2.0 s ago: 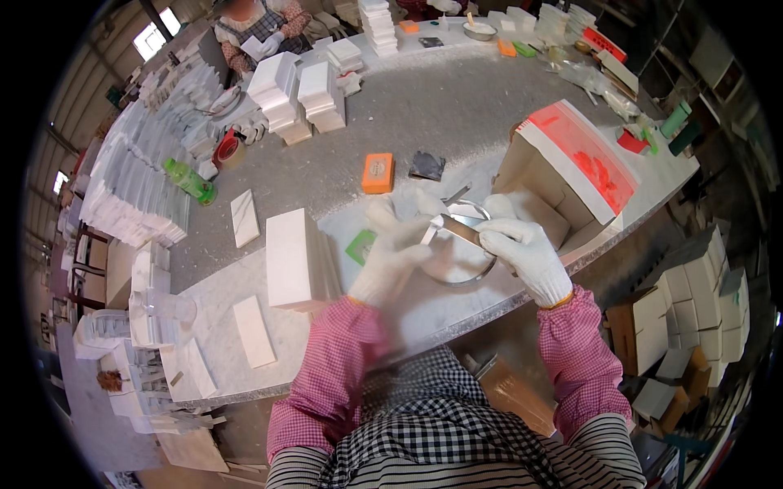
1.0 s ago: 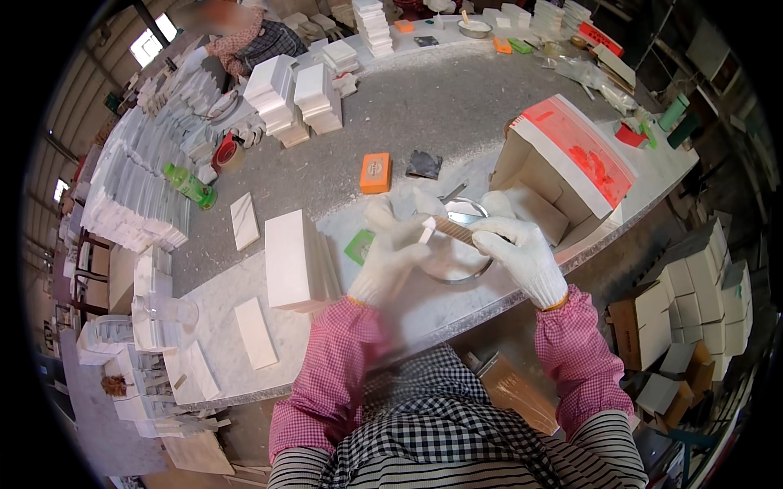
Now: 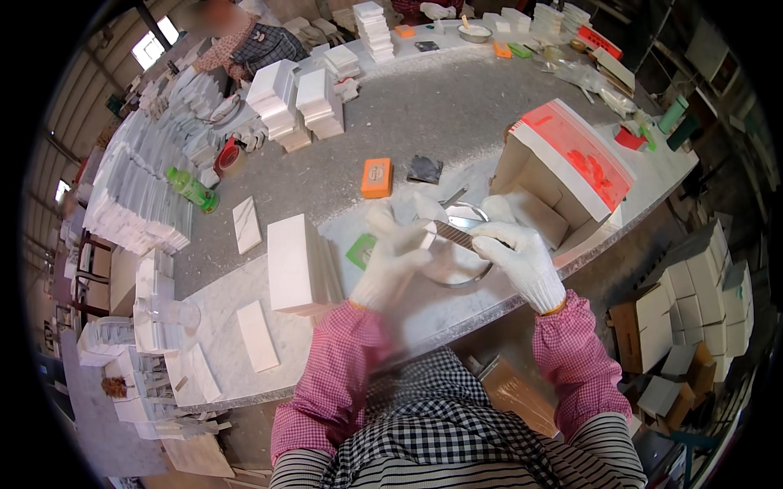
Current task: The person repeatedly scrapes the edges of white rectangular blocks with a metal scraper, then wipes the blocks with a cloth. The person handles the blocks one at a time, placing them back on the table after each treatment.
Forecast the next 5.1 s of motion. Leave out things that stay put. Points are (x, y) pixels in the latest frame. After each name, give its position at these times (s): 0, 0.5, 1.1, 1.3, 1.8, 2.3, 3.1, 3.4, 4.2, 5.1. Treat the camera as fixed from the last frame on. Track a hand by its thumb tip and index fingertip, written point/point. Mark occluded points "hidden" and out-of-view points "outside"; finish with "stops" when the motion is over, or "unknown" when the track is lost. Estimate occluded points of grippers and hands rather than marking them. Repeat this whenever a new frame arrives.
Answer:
flat metal scraper blade: (458, 236) (459, 238) (456, 234) (449, 238) (453, 228) (472, 261) stops
small translucent squeeze bottle: (427, 208) (427, 208) (427, 208) (427, 208) (427, 208) (427, 208) (458, 204) (475, 226) (472, 250) (473, 250)
right hand: (481, 245)/(472, 236) (482, 247)/(476, 236) (481, 244)/(473, 246) (472, 240)/(471, 254) (474, 232)/(459, 236) (486, 233)/(486, 221) (457, 213)/(461, 199) (480, 235)/(478, 216) (488, 250)/(486, 243) (487, 249)/(483, 242)

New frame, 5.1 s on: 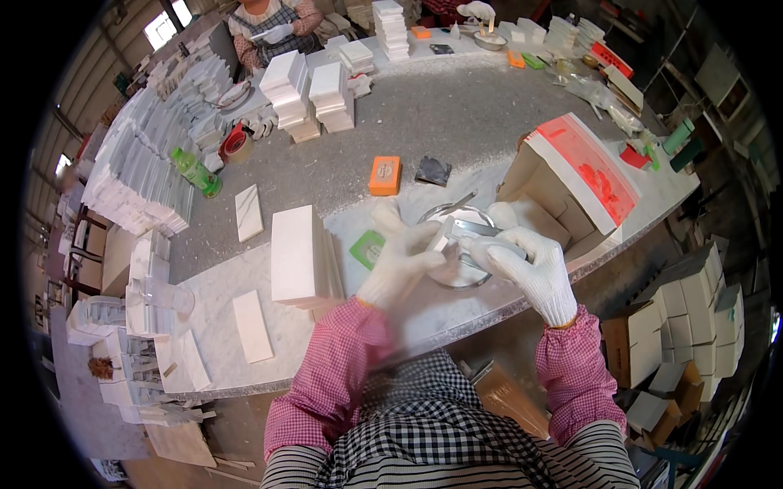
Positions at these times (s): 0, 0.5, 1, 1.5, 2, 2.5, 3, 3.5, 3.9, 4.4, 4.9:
white rectangular tile: (439, 240) (439, 240) (440, 240) (440, 241) (440, 240) (441, 239) (439, 239) (439, 238) (436, 238) (404, 276) (414, 281)
small translucent squeeze bottle: (485, 253) (486, 252) (486, 252) (486, 253) (486, 253) (487, 253) (487, 252) (487, 252) (491, 242) (451, 220) (450, 208)
left hand: (447, 260)/(448, 231) (448, 260)/(447, 230) (447, 260)/(446, 229) (447, 261)/(448, 230) (446, 262)/(449, 230) (447, 260)/(444, 229) (445, 260)/(444, 229) (444, 258)/(444, 230) (440, 252)/(445, 227) (398, 247)/(418, 241) (400, 251)/(413, 251)
right hand: (496, 253)/(491, 247) (495, 253)/(492, 248) (495, 254)/(494, 250) (496, 254)/(491, 246) (495, 255)/(490, 247) (497, 254)/(493, 248) (498, 254)/(492, 247) (496, 256)/(490, 248) (502, 244)/(496, 241) (451, 220)/(453, 217) (440, 255)/(439, 252)

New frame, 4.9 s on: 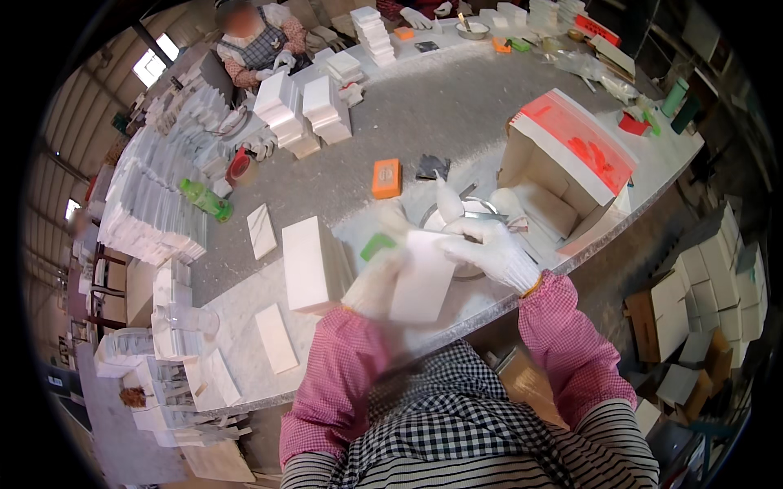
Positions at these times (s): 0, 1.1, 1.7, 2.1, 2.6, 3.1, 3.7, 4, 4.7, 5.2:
white rectangular tile: (423, 276) (418, 277) (436, 272) (444, 270) (445, 269) (443, 269) (443, 269) (445, 269) (444, 270) (433, 273)
flat metal scraper blade: hidden (485, 251) (480, 240) (471, 239) (471, 236) (470, 236) (477, 231) (474, 236) (469, 238) (481, 257)
left hand: (406, 249)/(420, 248) (411, 267)/(410, 263) (430, 264)/(430, 258) (436, 259)/(435, 260) (436, 261)/(436, 258) (435, 261)/(436, 259) (437, 262)/(437, 260) (438, 262)/(439, 260) (436, 264)/(437, 261) (427, 263)/(429, 259)
right hand: (444, 248)/(443, 245) (497, 254)/(497, 248) (499, 246)/(493, 250) (490, 246)/(481, 242) (491, 244)/(481, 232) (489, 244)/(483, 235) (496, 241)/(490, 235) (491, 243)/(484, 249) (486, 245)/(479, 254) (475, 215)/(474, 206)

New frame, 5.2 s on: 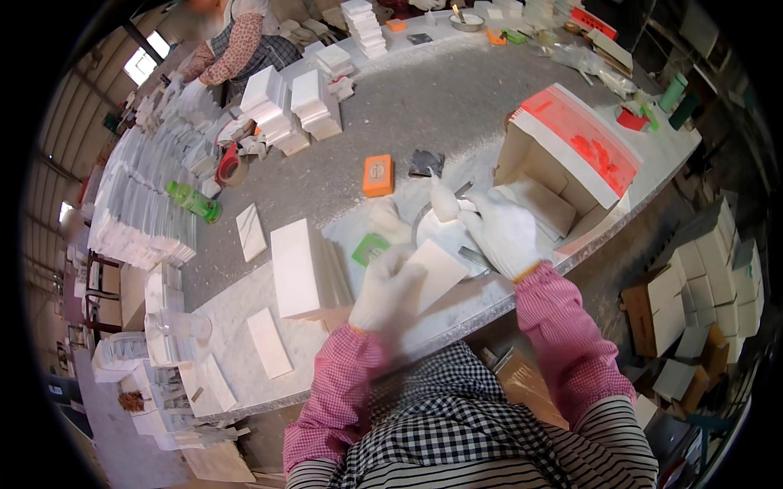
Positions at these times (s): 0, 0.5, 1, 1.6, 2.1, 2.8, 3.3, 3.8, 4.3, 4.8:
small translucent squeeze bottle: (443, 200) (436, 203) (467, 234) (473, 254) (471, 255) (473, 240) (448, 206) (443, 201) stops
left hand: (422, 266)/(424, 261) (419, 268)/(416, 266) (419, 268)/(421, 267) (422, 268)/(423, 265) (422, 268)/(424, 266) (425, 267)/(423, 264) (422, 270)/(419, 267) (419, 272)/(418, 268) (418, 278)/(415, 276) (432, 273)/(426, 272)
right hand: (472, 214)/(471, 204) (436, 208)/(450, 198) (477, 235)/(476, 229) (484, 248)/(483, 248) (484, 251)/(481, 249) (484, 239)/(480, 234) (447, 207)/(451, 199) (492, 260)/(504, 252) (487, 264)/(485, 260) (492, 259)/(487, 253)

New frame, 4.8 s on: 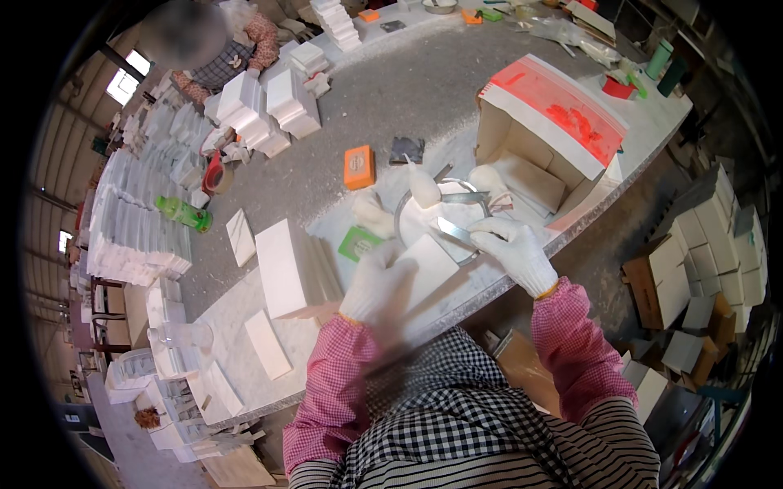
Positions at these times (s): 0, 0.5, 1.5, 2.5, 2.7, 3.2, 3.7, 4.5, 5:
white rectangular tile: (418, 271) (418, 276) (389, 261) (405, 268) stops
left hand: (417, 261)/(412, 261) (416, 260)/(415, 254) (362, 247)/(378, 239) (395, 242)/(407, 241) (397, 240)/(409, 242) (400, 239)/(412, 242) (402, 238)/(414, 241) (400, 241)/(409, 243) (397, 242)/(403, 243)

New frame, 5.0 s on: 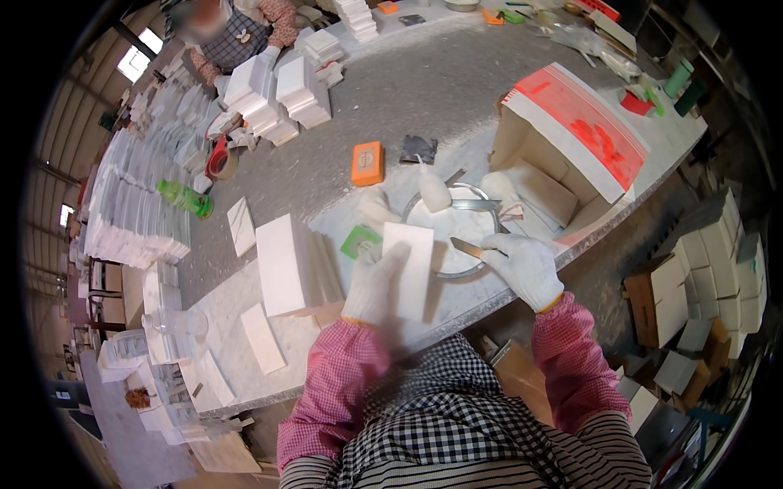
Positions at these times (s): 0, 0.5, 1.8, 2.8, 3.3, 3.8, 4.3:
flat metal scraper blade: (471, 249) (471, 247) (471, 234) hidden hidden hidden hidden
small translucent squeeze bottle: (433, 189) (433, 189) (433, 189) (446, 203) (466, 240) (467, 248) (469, 249)
right hand: (487, 254)/(488, 248) (490, 249)/(487, 246) (494, 244)/(493, 234) (440, 206)/(454, 189) (470, 247)/(471, 237) stops

